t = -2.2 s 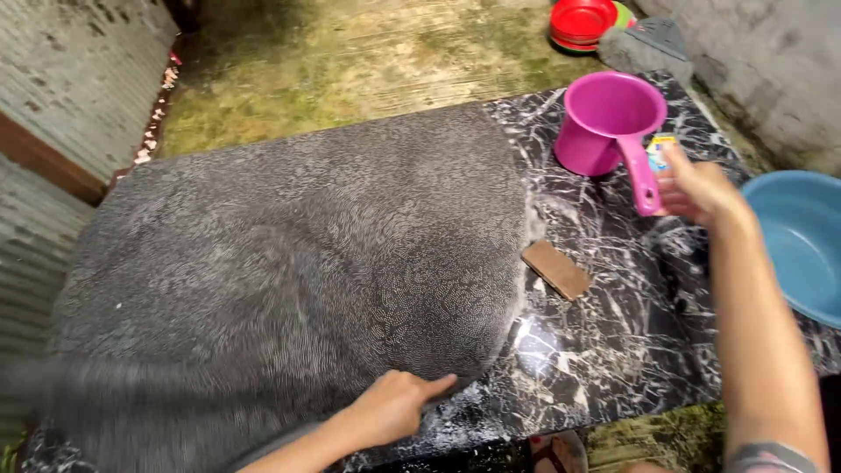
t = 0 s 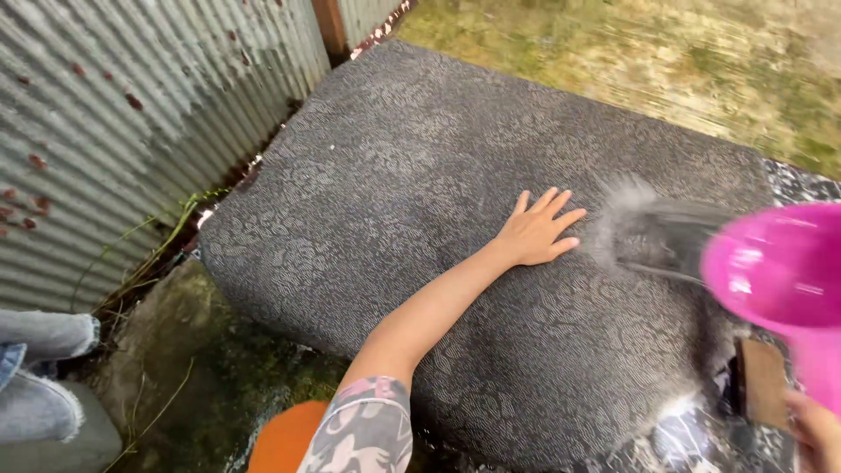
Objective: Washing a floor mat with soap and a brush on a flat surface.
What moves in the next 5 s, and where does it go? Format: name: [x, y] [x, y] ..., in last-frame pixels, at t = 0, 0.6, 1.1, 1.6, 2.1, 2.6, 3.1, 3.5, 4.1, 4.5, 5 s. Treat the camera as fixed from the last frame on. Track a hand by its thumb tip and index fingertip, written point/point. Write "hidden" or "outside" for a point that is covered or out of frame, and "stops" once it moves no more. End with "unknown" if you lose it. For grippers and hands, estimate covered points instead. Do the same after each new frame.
brown wooden scrub brush: [762, 382] [762, 382] [762, 382] [762, 382] [581, 292] [501, 243] [509, 212] [550, 172] [533, 243] [521, 273] [549, 296]
left hand: [576, 242]/[582, 208] [285, 170]/[254, 157] [546, 248]/[524, 201] [611, 387]/[642, 349] [460, 225]/[455, 190] [452, 234]/[444, 199] [441, 242]/[433, 207] [439, 246]/[432, 208] [435, 248]/[429, 211] [441, 245]/[435, 207] [437, 242]/[432, 204]

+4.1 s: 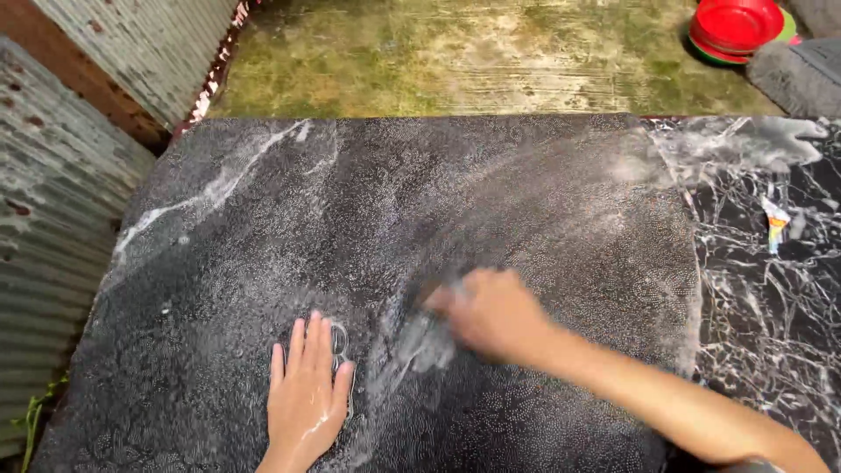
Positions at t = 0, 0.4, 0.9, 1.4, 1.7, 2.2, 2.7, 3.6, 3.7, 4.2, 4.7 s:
brown wooden scrub brush: [449, 300] [447, 356] [502, 382] [610, 370] [596, 230] [651, 225] [693, 231] [591, 155] [670, 268] [398, 239] [550, 324]
left hand: [346, 362]/[320, 320] [353, 353]/[325, 311] [346, 354]/[321, 311] [560, 376]/[578, 326] [558, 256]/[573, 218] [599, 244]/[615, 211] [630, 246]/[644, 220] [561, 177]/[563, 146] [612, 270]/[630, 239] [394, 237]/[383, 205] [533, 334]/[556, 298]
right hand: [484, 279]/[478, 265] [472, 347]/[466, 328] [498, 368]/[487, 340] [659, 404]/[660, 366] outside/[606, 454] [607, 469]/[589, 445] [590, 466]/[594, 455] [594, 461]/[601, 451] [602, 466]/[609, 455] [678, 227]/[680, 229] [631, 313]/[631, 295]

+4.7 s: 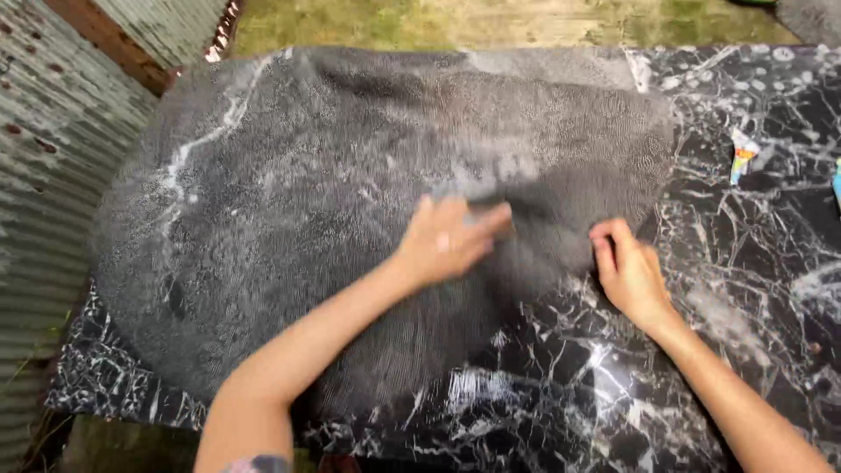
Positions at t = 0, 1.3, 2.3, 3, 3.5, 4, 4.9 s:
round gray floor mat: [368, 217] [305, 230] stops
brown wooden scrub brush: [484, 221] [463, 299] [596, 180] [477, 225] [476, 185] [399, 179] [218, 205]
left hand: [494, 256]/[514, 220] [394, 405]/[401, 372] [378, 417]/[393, 402] [386, 421]/[394, 407] [273, 388]/[267, 366] [319, 426]/[289, 391] [254, 351]/[232, 324]
right hand: [592, 243]/[595, 226] [487, 305]/[473, 281] [547, 202]/[554, 174] [466, 252]/[472, 238] [450, 250]/[436, 225] [368, 245]/[345, 220] [237, 251]/[205, 226]

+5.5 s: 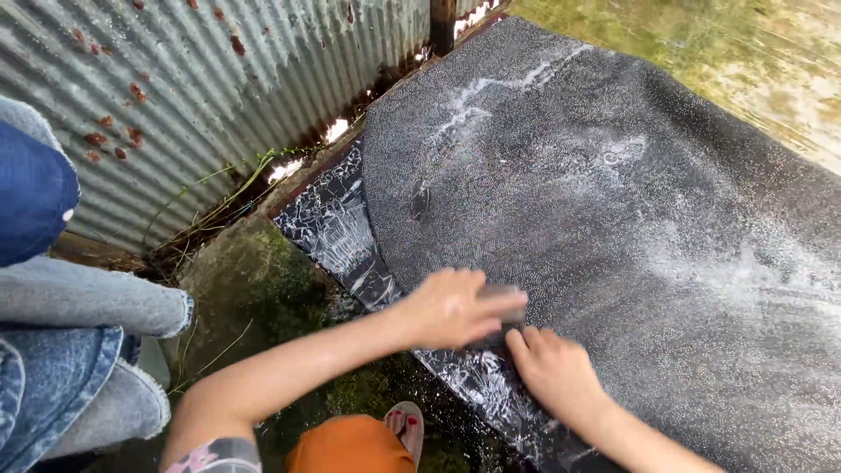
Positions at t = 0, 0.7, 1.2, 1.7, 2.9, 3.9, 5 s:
round gray floor mat: [618, 250] [688, 290] [742, 321] [716, 340] [711, 325] [820, 213] [672, 320]
brown wooden scrub brush: [497, 306] [571, 306] [687, 419] outside outside outside outside
left hand: [498, 307]/[520, 280] [554, 320]/[579, 292] [651, 427]/[627, 378] [530, 223]/[509, 195] [509, 35]/[527, 30] [490, 34]/outside [525, 240]/[512, 181]

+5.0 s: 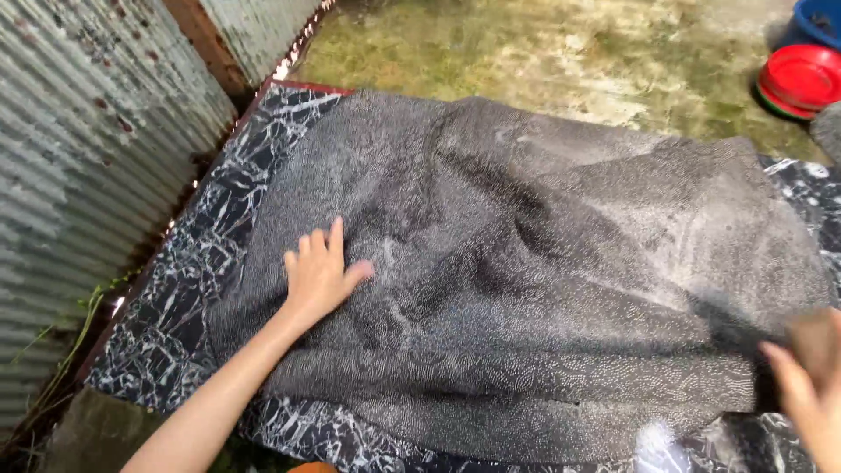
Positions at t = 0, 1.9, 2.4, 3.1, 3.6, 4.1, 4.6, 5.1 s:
round gray floor mat: [519, 276] [519, 276] [529, 282] [498, 282] [498, 276] [495, 265] [492, 262] [481, 262]
brown wooden scrub brush: [815, 344] [507, 249] [582, 236] [486, 233] [347, 226] [250, 333] [255, 313] [255, 209]
right hand: [768, 348]/[818, 316] [526, 252]/[523, 234] [610, 213]/[627, 195] [591, 217]/[591, 205] [420, 256]/[420, 242] [313, 324]/[318, 315] [291, 338]/[290, 323] [298, 223]/[296, 217]

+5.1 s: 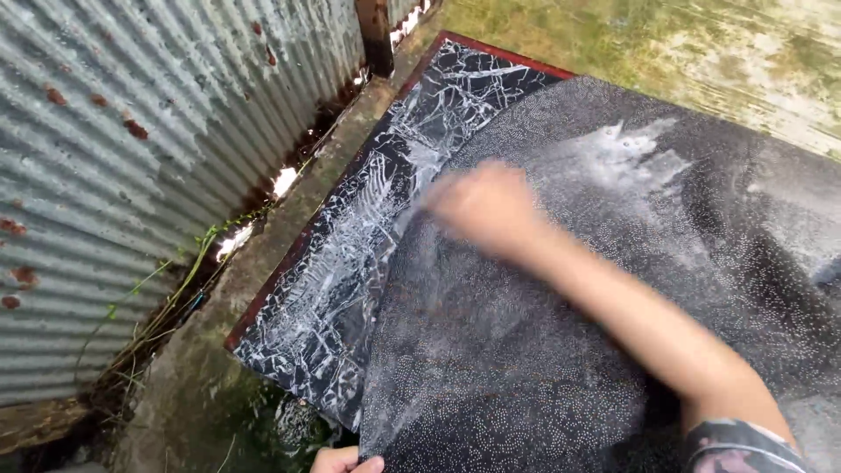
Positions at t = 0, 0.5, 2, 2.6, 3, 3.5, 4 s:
round gray floor mat: [611, 289] [626, 307] [707, 375] [738, 392] [720, 371] [740, 400] [740, 400]
brown wooden scrub brush: [447, 200] [572, 287] [785, 228] [706, 339] [563, 160] [611, 188] [608, 109]
left hand: [376, 460]/[381, 464] [361, 449]/[364, 447] [395, 441]/[384, 424] [683, 363]/[708, 326] [572, 166]/[564, 165] [631, 207]/[612, 193] [630, 128]/[635, 102]
right hand: [453, 213]/[450, 205] [567, 311]/[553, 285] [763, 232]/[797, 208] [734, 455]/[761, 378] outside outside outside

